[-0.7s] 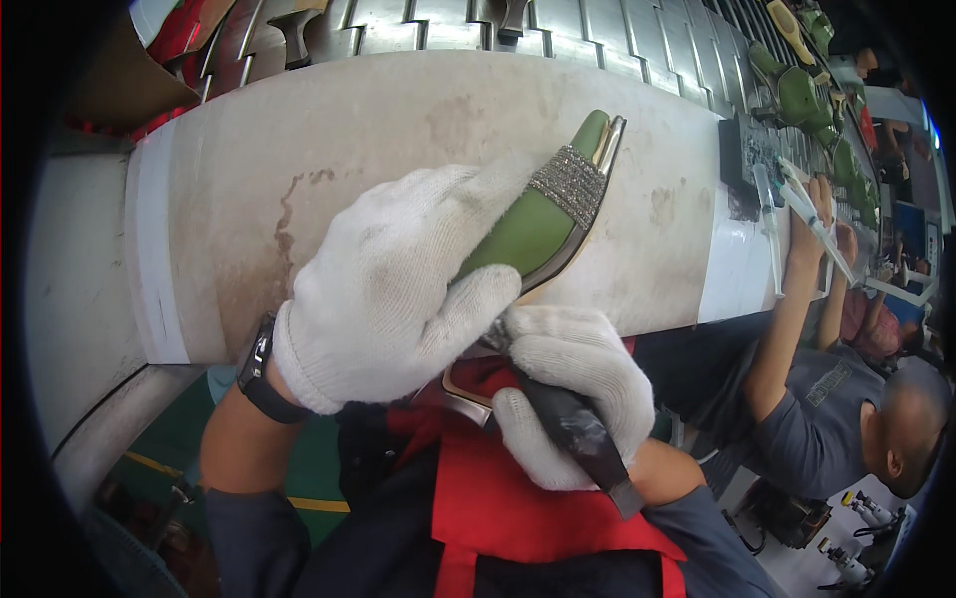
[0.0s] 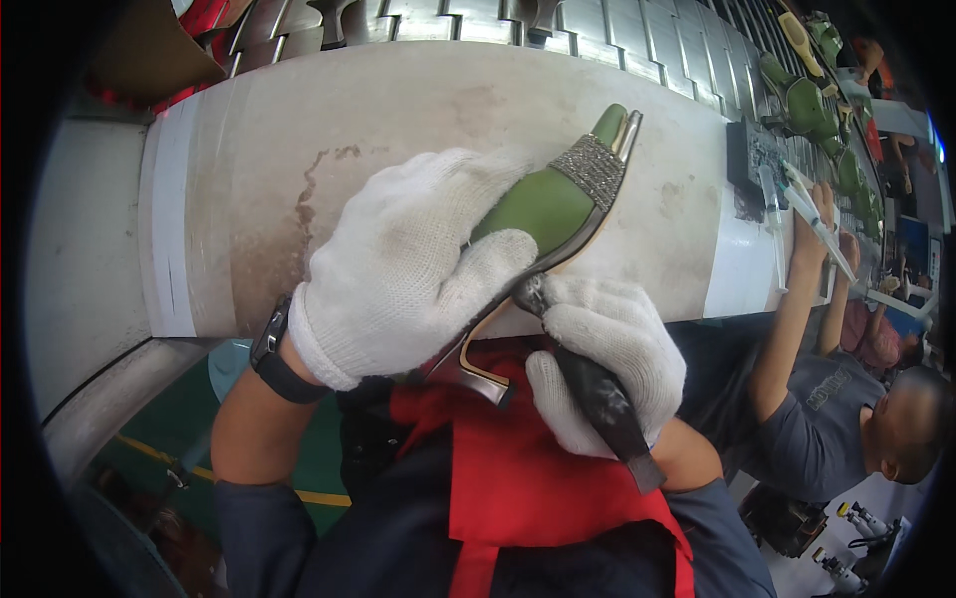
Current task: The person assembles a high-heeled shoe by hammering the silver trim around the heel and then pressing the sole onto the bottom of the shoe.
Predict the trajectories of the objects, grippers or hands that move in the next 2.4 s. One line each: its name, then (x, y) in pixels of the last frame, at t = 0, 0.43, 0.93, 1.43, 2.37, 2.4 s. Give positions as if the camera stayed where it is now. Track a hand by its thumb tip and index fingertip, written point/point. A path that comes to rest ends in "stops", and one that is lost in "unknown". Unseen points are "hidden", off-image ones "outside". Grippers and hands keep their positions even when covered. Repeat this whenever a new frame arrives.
high-heeled shoe on green last: (526, 221) (531, 220) (501, 213) (505, 210) (523, 192) (522, 182)
dark cobbler's hammer: (595, 392) (583, 396) (621, 393) (582, 397) (685, 94) (688, 101)
left hand: (501, 235)/(519, 154) (506, 232)/(524, 152) (482, 231)/(480, 154) (481, 225)/(478, 148) (554, 203)/(526, 88) (551, 190)/(513, 68)
right hand: (537, 346)/(547, 314) (519, 361)/(532, 323) (553, 366)/(569, 322) (515, 371)/(526, 336) (647, 66)/(625, 64) (643, 75)/(623, 73)

